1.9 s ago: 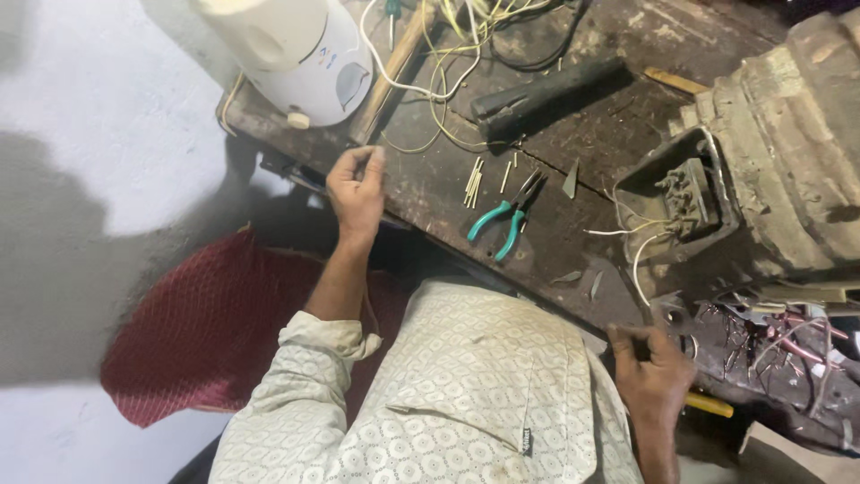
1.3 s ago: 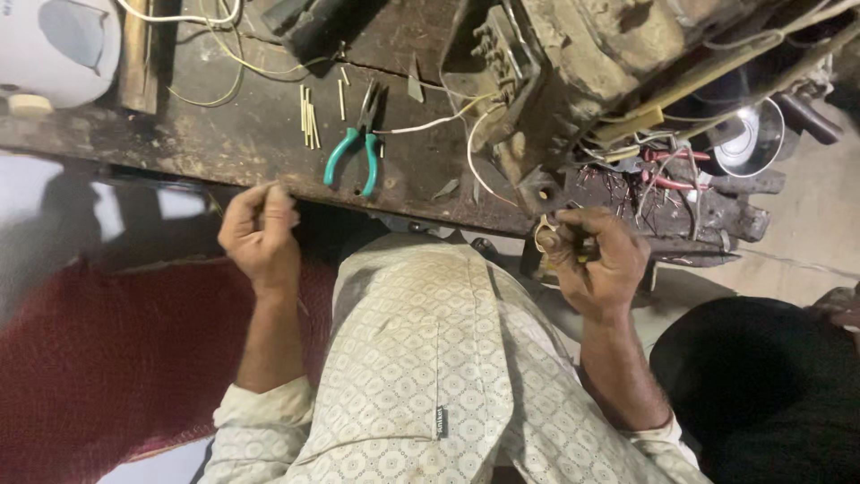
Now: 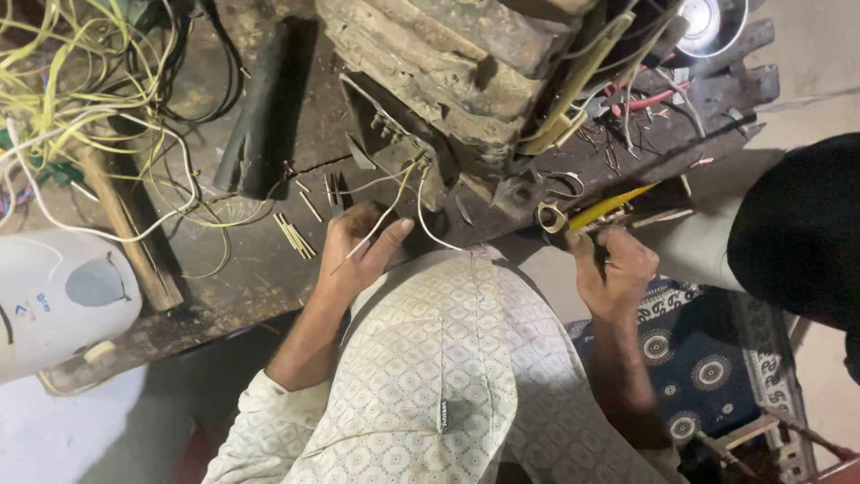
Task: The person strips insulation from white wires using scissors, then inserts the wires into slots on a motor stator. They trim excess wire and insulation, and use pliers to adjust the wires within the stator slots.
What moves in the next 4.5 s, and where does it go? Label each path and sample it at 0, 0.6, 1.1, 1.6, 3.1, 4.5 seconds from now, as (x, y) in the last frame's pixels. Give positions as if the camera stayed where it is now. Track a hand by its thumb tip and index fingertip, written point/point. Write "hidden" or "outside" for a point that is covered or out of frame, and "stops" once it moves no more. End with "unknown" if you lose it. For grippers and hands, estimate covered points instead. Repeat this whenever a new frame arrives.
short white sleeve piece: hidden hidden hidden hidden (527, 235) (374, 268)
white motor lead wire: (423, 222) (430, 233) (437, 235) (437, 235) (443, 237) (399, 221)
left hand: (407, 225)/(394, 229) (427, 247)/(466, 255) (487, 287)/(498, 277) (482, 306)/(490, 297) (411, 234)/(438, 234) (368, 278)/(383, 271)
right hand: (576, 229)/(589, 237) (650, 235)/(660, 228) (659, 149)/(671, 135) (668, 81)/(690, 33) (550, 261)/(566, 264) (381, 286)/(397, 285)

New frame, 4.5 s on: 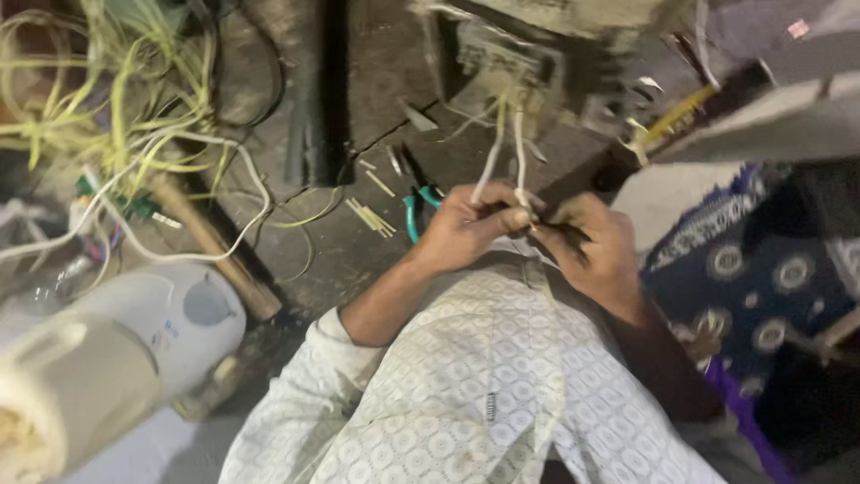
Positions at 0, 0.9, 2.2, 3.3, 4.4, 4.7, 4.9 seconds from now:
short white sleeve piece: (524, 207) (620, 251) (484, 296) hidden (415, 180) stops
long white insulation sleeve: hidden hidden hidden (690, 462) (640, 324) (624, 291) (416, 228)
white motor lead wire: (520, 159) hidden hidden hidden (570, 198) stops
left hand: (521, 218)/(533, 209) (582, 244)/(588, 229) (490, 287)/(482, 281) (522, 292)/(520, 284) (513, 320)/(511, 320) (516, 342)/(517, 326) (470, 309)/(477, 295)
right hand: (536, 224)/(555, 218) (624, 376)/(617, 389) (654, 411)/(654, 417) (647, 417)/(643, 419) (728, 337)/(736, 335) unknown

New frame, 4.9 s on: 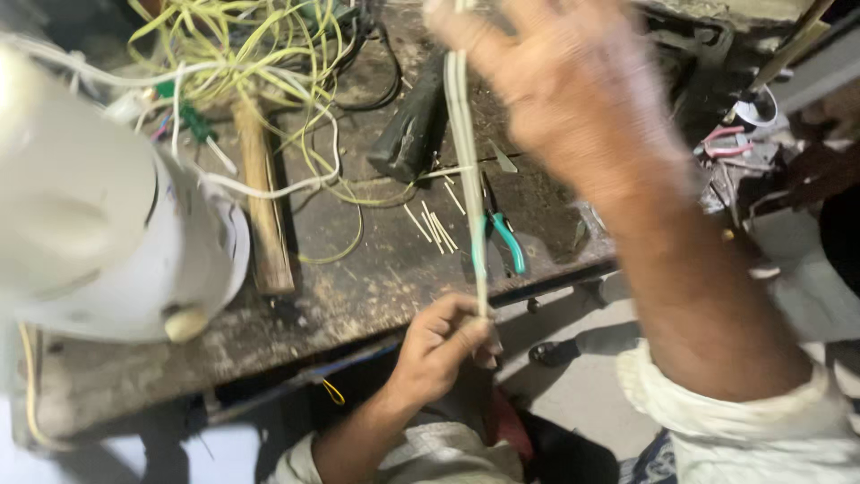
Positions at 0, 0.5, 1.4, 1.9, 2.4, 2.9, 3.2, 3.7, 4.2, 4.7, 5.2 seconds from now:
brass-handled scissors: (660, 219) (630, 213) (678, 260) (561, 313) (547, 296) (546, 312) (588, 297) (612, 287) (583, 294) (602, 305) (626, 297)
long white insulation sleeve: (468, 161) (474, 179) (532, 158) (501, 192) (506, 219) (503, 226) (529, 183) (537, 176) (529, 213) (508, 183) (526, 173)
cut white sleeve length: hidden hidden hidden hidden hidden hidden (462, 180) (504, 191) (470, 225) (474, 181) (502, 160)
curved cut white sleeve length: hidden hidden hidden hidden hidden hidden hidden hidden hidden (463, 177) (489, 152)
left hand: (487, 327)/(496, 318) (441, 322)/(456, 308) (529, 218)/(531, 219) (472, 259)/(478, 249) (437, 309)/(451, 298) (423, 310)/(433, 304) (436, 231)/(434, 219) (467, 224)/(450, 211) (454, 268)/(450, 255) (442, 231)/(438, 214) (477, 209)/(463, 196)
right hand: (523, 46)/(462, 19) (659, 242)/(652, 228) (667, 298)/(684, 297) (579, 349)/(559, 346) (555, 324)/(543, 323) (554, 348)/(548, 343) (590, 325)/(569, 329) (619, 301)/(594, 314) (577, 312)/(563, 317) (588, 331)/(576, 330) (606, 302)/(592, 313)

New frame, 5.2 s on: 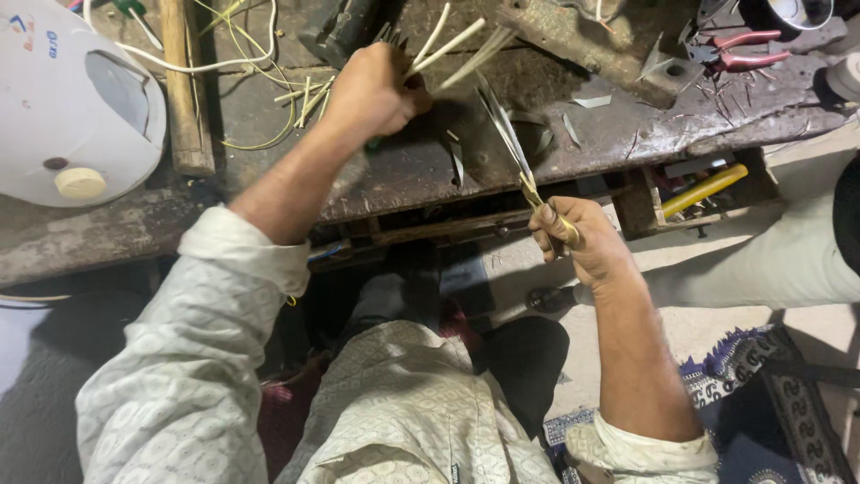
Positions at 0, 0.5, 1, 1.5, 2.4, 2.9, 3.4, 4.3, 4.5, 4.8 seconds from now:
brass-handled scissors: (527, 181) (501, 163) (516, 93) (513, 108) stops
long white insulation sleeve: (473, 62) (466, 90) (452, 13) (498, 22) (505, 53) (502, 5) (547, 150) (583, 161) (583, 147) (577, 112)
cut white sleeve length: (447, 46) (425, 62) outside (451, 0) (440, 14) (404, 58) (442, 122) outside outside outside
curved cut white sleeve length: (433, 35) (415, 58) outside (422, 21) (426, 39) (395, 53) (432, 115) outside outside outside
left hand: (418, 104)/(407, 91) (404, 122)/(395, 100) (417, 57)/(424, 64) (499, 57)/(507, 45) (498, 56)/(508, 70) (502, 66)/(508, 73) (519, 149)/(526, 166) (592, 10)/(589, 53) (587, 13)/(588, 52) (521, 6)/(539, 54)
right hand: (545, 210)/(538, 227) (510, 196)/(510, 207) (517, 136)/(533, 123) (515, 87)/(537, 67) (581, 16)/(598, 18) (562, 79)/(585, 51) (543, 134)/(552, 105) (561, 114)/(579, 93) (562, 103)/(582, 75) (550, 67)/(574, 35)

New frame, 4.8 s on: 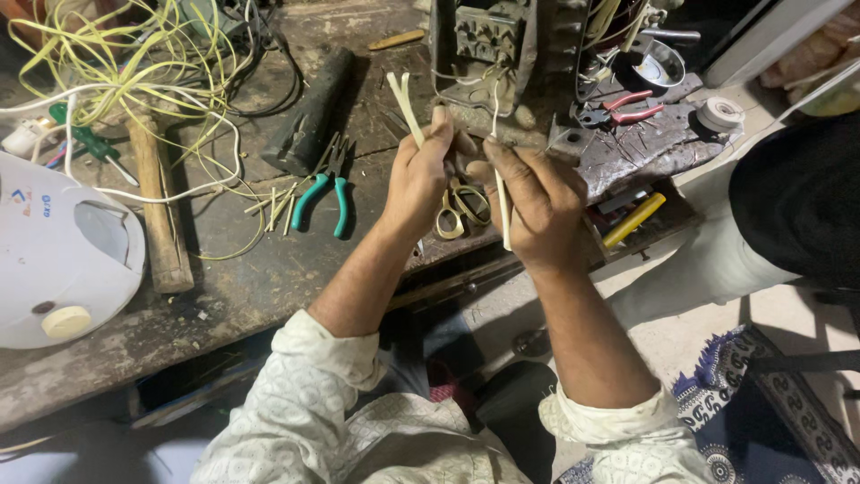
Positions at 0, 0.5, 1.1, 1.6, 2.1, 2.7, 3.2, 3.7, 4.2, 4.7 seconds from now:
long white insulation sleeve: (501, 195) (488, 129) (468, 95) hidden hidden hidden hidden hidden hidden hidden
cut white sleeve length: (410, 108) (482, 200) (447, 156) (441, 55) (451, 51) (451, 63) (454, 48) (460, 84) (471, 35) (473, 45)
curved cut white sleeve length: (400, 105) (462, 207) (424, 158) (456, 54) (460, 62) (462, 55) (464, 34) (472, 78) (483, 28) (486, 42)
white motor lead wire: hidden hidden hidden (489, 123) (472, 130) (465, 122) (467, 119) (474, 115) hidden hidden
left hand: (445, 116)/(467, 148) (483, 184)/(489, 143) (472, 123)/(463, 114) (482, 87)/(488, 104) (483, 112)/(488, 92) (477, 112)/(471, 98) (471, 105)/(474, 95) (473, 138)/(456, 138) (471, 89)/(460, 89) (460, 102)/(465, 98)
right hand: (475, 162)/(487, 139) (491, 114)/(493, 92) (470, 174)/(477, 150) (493, 157)/(482, 169) (451, 164)/(439, 175) (445, 148)/(449, 156) (462, 141)/(454, 155) (450, 161)/(445, 179) (440, 150)/(430, 168) (446, 151)/(436, 169)

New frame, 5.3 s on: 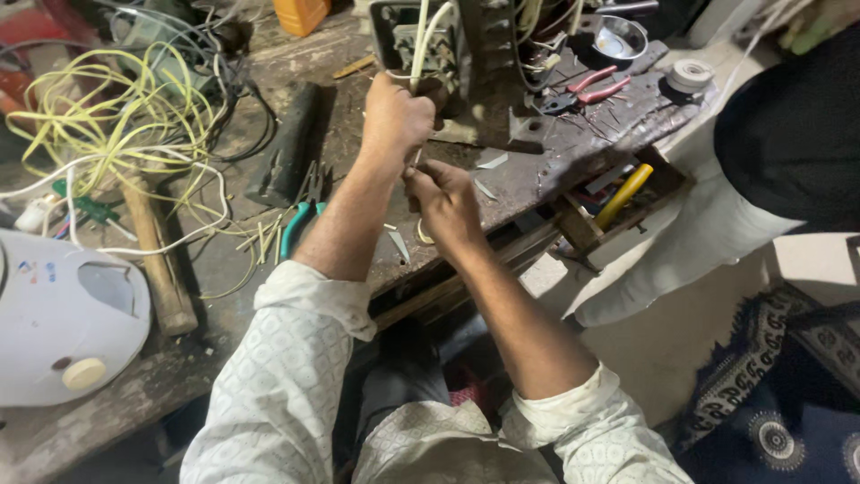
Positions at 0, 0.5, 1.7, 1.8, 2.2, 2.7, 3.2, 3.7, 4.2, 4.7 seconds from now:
cut white sleeve length: (419, 43) (386, 96) (342, 91) (340, 99) (369, 102) (394, 108) (391, 109) (391, 108) (391, 103) (400, 99)
curved cut white sleeve length: (430, 32) (393, 80) (443, 213) (447, 210) (423, 224) (408, 231) (415, 230) (417, 234) (420, 223) (422, 214)
white motor lead wire: (418, 155) (424, 139) (424, 139) (424, 139) (426, 140) (424, 146) (423, 147) (422, 144) (421, 140) (426, 135)
left hand: (434, 91)/(437, 73) (414, 124)/(419, 128) (387, 112)/(406, 112) (379, 116)/(409, 129) (416, 149)/(420, 136) (424, 157)/(428, 153) (427, 156)/(427, 150) (426, 157)/(429, 151) (422, 151)/(425, 157) (418, 143)/(412, 140)
right hand: (412, 169)/(409, 193) (406, 212)/(412, 228) (455, 204)/(451, 202) (452, 199)/(449, 194) (428, 193)/(416, 204) (414, 194)/(400, 211) (417, 190)/(400, 207) (417, 194)/(401, 210) (421, 182)/(406, 193) (419, 170)/(412, 175)

